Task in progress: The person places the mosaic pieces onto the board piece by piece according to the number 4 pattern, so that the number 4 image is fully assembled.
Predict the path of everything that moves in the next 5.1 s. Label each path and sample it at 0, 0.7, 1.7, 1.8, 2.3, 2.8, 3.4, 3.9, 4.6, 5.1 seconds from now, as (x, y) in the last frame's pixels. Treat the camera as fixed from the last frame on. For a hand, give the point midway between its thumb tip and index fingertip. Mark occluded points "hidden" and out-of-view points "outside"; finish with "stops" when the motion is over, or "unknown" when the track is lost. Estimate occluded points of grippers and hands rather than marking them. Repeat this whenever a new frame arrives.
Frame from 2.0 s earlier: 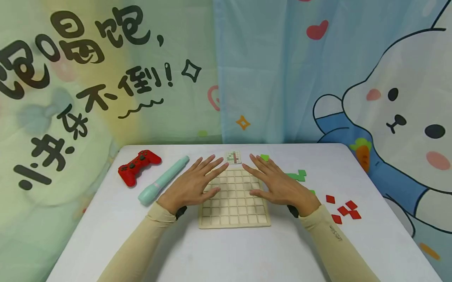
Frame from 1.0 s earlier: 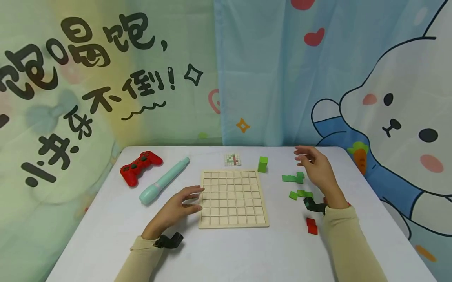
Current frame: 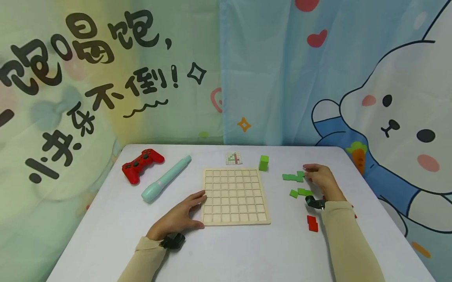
dark green square mosaic tile: (301, 174) (301, 173) (288, 160) (279, 158) (244, 163) (241, 171) stops
right hand: (308, 169) (306, 173) (292, 161) (284, 159) (251, 163) (246, 169) (245, 171) (246, 166) (289, 163) (287, 171)

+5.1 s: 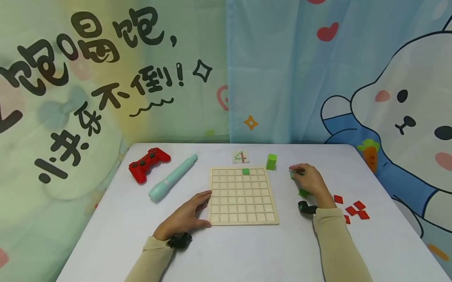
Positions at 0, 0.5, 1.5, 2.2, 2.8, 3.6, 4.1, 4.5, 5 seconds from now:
dark green square mosaic tile: (292, 175) (294, 175) (292, 173) (255, 175) (242, 176) (238, 178) stops
left hand: (218, 207) (218, 206) (218, 207) (218, 207) (217, 207) (218, 206) (219, 206) (219, 203) (220, 183)
right hand: (295, 170) (297, 173) (294, 172) (260, 174) (245, 175) (243, 179) (243, 179) (249, 175) (299, 160)

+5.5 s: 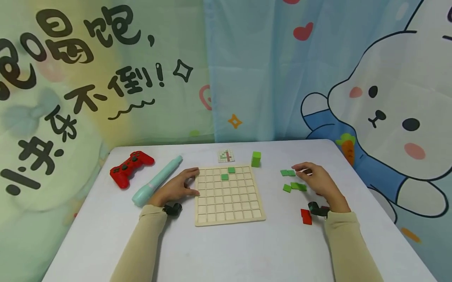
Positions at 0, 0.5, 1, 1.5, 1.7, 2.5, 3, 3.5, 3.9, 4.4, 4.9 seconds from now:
light green square mosaic tile: (302, 187) (302, 187) (301, 187) (303, 186) (305, 184) (268, 179) (226, 183) (219, 183) stops
right hand: (299, 169) (305, 183) (303, 187) (305, 186) (306, 185) (271, 179) (230, 183) (223, 183) (221, 184) (224, 179) (275, 161)

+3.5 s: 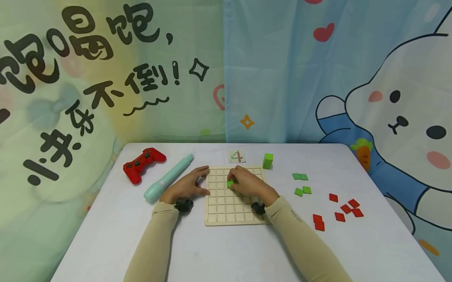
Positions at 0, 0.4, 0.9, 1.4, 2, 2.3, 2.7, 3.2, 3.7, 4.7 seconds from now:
light green square mosaic tile: (307, 190) (307, 190) (307, 190) (307, 190) (307, 190) (307, 190) (307, 190) (308, 190) (307, 187) (267, 173)
right hand: (234, 184) (232, 184) (235, 180) (288, 164) (313, 173) (309, 177) (307, 184) (309, 190) (308, 187) (270, 173)

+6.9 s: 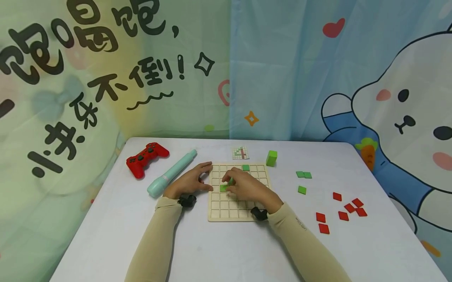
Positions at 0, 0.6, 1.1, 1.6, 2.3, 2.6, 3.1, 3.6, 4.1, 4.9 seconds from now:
dark green square mosaic tile: (308, 175) (308, 175) (308, 175) (308, 174) (308, 175) (299, 175) (257, 182) (228, 195) (224, 196) (224, 196)
right hand: (230, 185) (298, 159) (307, 172) (310, 172) (311, 176) (301, 175) (262, 183) (232, 194) (229, 195) (261, 176)

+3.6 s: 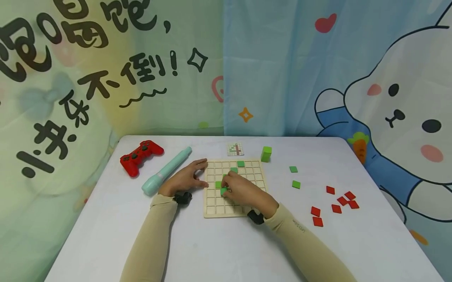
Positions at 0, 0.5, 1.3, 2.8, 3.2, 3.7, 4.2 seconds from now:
light green square mosaic tile: (296, 185) (296, 185) (296, 185) (297, 184) (298, 184) (289, 179) (252, 178)
right hand: (228, 191) (224, 192) (256, 172) (299, 185) (300, 185) (292, 179) (258, 179)

